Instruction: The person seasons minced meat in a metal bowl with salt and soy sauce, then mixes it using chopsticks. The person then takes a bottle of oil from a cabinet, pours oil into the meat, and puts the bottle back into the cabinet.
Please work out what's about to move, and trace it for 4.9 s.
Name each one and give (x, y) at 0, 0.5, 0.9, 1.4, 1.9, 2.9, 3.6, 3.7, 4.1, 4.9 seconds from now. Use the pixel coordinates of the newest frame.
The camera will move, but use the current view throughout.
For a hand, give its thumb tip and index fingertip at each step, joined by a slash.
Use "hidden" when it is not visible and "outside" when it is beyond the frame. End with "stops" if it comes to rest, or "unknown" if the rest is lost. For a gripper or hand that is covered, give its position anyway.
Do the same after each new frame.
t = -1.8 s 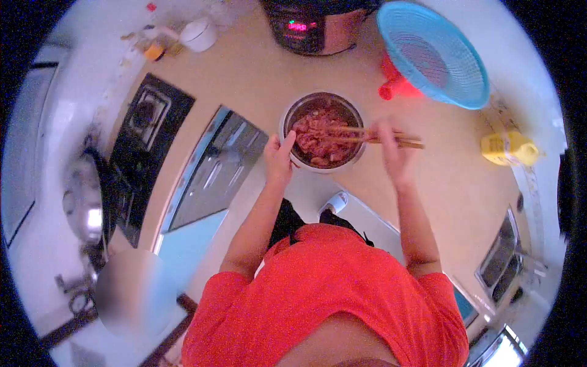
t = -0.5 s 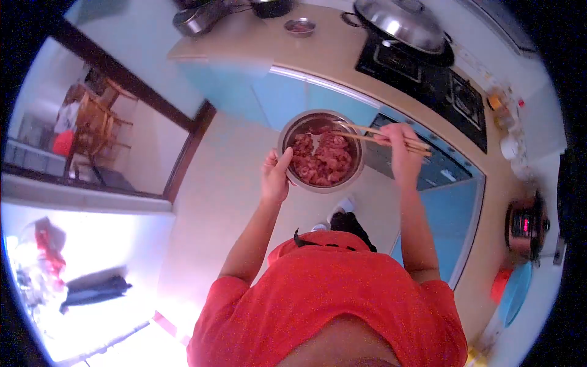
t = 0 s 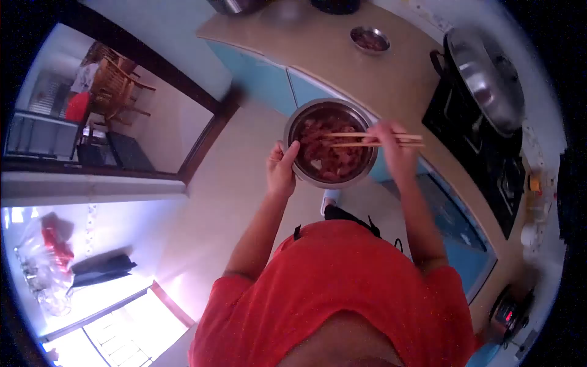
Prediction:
large metal bowl of meat: (330, 144) (303, 72) (307, 54) (315, 53) (319, 57) (320, 56) (327, 51) stops
pair of wooden chopsticks: (372, 139) (357, 70) (352, 56) (332, 56) (357, 61) (349, 70) (351, 54) stops
left hand: (292, 140)/(290, 148) (273, 67)/(270, 71) (282, 41)/(282, 46) (293, 37)/(292, 42) (293, 45)/(295, 50) (291, 49)/(291, 52) (300, 52)/(299, 56) (281, 58)/(282, 63) (199, 80)/(203, 84) (182, 98)/(187, 95)
right hand: (378, 128)/(374, 135) (348, 41)/(346, 49) (343, 31)/(341, 38) (329, 28)/(328, 35) (357, 38)/(356, 44) (355, 55)/(357, 55) (358, 71)/(359, 69) (349, 79)/(347, 79) (296, 86)/(293, 91) (226, 67)/(227, 70)

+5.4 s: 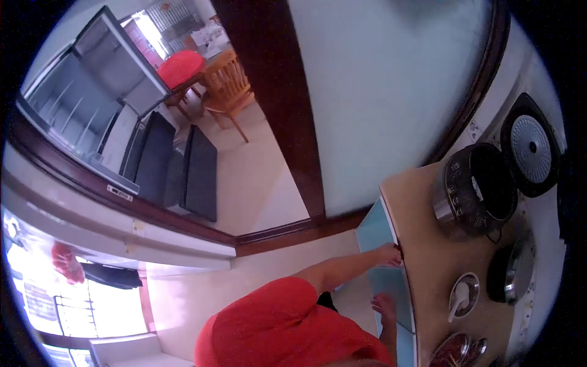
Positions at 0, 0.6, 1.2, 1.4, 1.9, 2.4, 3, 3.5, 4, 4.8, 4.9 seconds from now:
large oil bottle with handle: hidden hidden (381, 227) (381, 227) (378, 232) (361, 221) (326, 223) (415, 225) (439, 218) (434, 227) (435, 225)
light blue cabinet door: (379, 240) (366, 240) (347, 218) (330, 195) stops
light blue cabinet door: (397, 298) (401, 321) (393, 286) (392, 270) stops
left hand: (398, 259)/(402, 254) (367, 270)/(366, 266) (323, 217)/(327, 202) (296, 234)/(297, 221) (269, 275)/(269, 271) (253, 270)/(252, 266) (309, 248)/(316, 211) (400, 254)/(412, 205) (421, 245)/(436, 204) (418, 220)/(419, 222) (416, 209)/(414, 226)
right hand: (379, 296)/(377, 296) (381, 293)/(380, 292) (369, 273)/(372, 273) (366, 249)/(369, 248) (380, 225)/(379, 227) (361, 223)/(359, 225) (363, 217)/(348, 210) (441, 204)/(433, 198) (493, 218)/(494, 217) (464, 199)/(471, 202) (463, 201)/(470, 196)

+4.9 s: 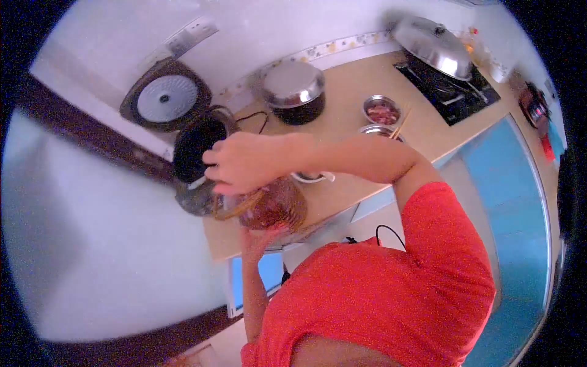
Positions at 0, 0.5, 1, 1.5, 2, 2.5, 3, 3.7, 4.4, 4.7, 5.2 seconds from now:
large oil bottle with handle: (268, 202) (263, 204) (262, 197) (262, 197) (264, 218) (272, 218) (336, 278) (386, 226) (399, 196) (397, 198) (397, 202)
gold bottle cap: hidden hidden (340, 158) (342, 182) stops
left hand: (252, 220)/(274, 216) (267, 226)/(254, 203) (274, 238)/(238, 224) (289, 242)/(257, 234) (290, 268)/(261, 265) (302, 339)/(291, 335) (325, 318)/(317, 287) (378, 251)/(369, 238) unknown
right hand: (224, 190)/(220, 177) (228, 183)/(213, 166) (339, 165)/(328, 155) (349, 186)/(342, 175) (247, 220)/(224, 210) (220, 231)/(202, 214) (376, 332)/(347, 322) (445, 189)/(433, 183) (428, 163)/(418, 157) stops

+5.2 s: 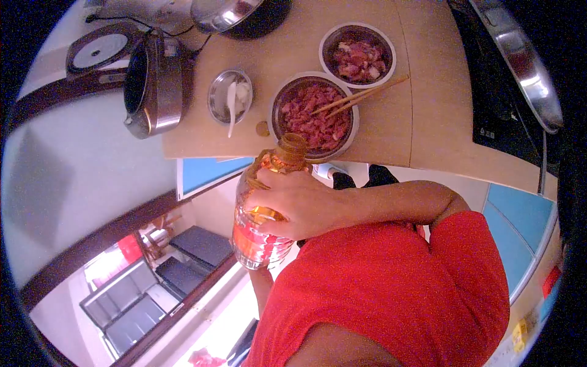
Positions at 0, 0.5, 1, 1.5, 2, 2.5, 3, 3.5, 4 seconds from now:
right hand: (264, 229)/(252, 206) (262, 228)/(251, 204) (245, 236)/(235, 214) (245, 239)/(236, 218) (257, 227)/(249, 205) (258, 224)/(250, 201) (249, 228)/(243, 208) (243, 232)/(237, 211) (255, 228)/(249, 207)

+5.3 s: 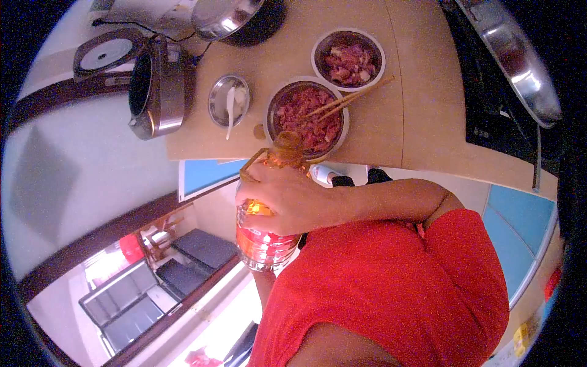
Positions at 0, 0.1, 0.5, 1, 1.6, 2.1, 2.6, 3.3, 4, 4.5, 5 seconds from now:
large oil bottle with handle: (272, 203) (271, 202) (262, 226) (277, 145) (290, 118) (288, 126) (279, 145) (257, 201) (261, 204) (264, 203) (259, 207)
left hand: (241, 224)/(248, 210) (241, 222)/(248, 208) (238, 213)/(242, 199) (235, 192)/(236, 178) (240, 173)/(238, 160) (244, 174)/(244, 162) (246, 180)/(246, 166) (232, 222)/(234, 209) (237, 225)/(240, 211) stops
right hand: (251, 220)/(246, 201) (248, 221)/(243, 201) (228, 219)/(222, 189) (248, 142)/(246, 105) (276, 86)/(277, 59) (249, 109)/(250, 76) (232, 152)/(231, 116) (231, 222)/(226, 202) (243, 222)/(239, 202) (239, 225)/(235, 204) (230, 228)/(226, 210)

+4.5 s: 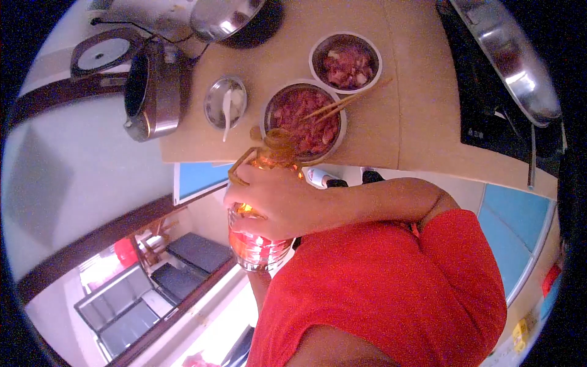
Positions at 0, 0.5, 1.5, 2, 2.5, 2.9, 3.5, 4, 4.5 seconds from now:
large oil bottle with handle: (264, 203) (259, 207) (134, 200) (166, 148) (165, 143) (158, 148) (150, 155) stops
gold bottle cap: (256, 133) (256, 133) (256, 133) (256, 133) (255, 135) (257, 140) (104, 162) stops
left hand: (234, 222)/(238, 207) (235, 223)/(240, 208) (174, 203)/(158, 188) (180, 175)/(163, 160) (180, 174)/(163, 161) (173, 183)/(152, 170) (150, 185)/(123, 178) stops
right hand: (241, 224)/(237, 204) (232, 227)/(228, 209) (85, 236)/(91, 223) (100, 204)/(91, 193) (250, 152)/(246, 140) (248, 152)/(249, 141) (100, 179)/(89, 180) (96, 180)/(95, 182) (100, 185)/(93, 180)

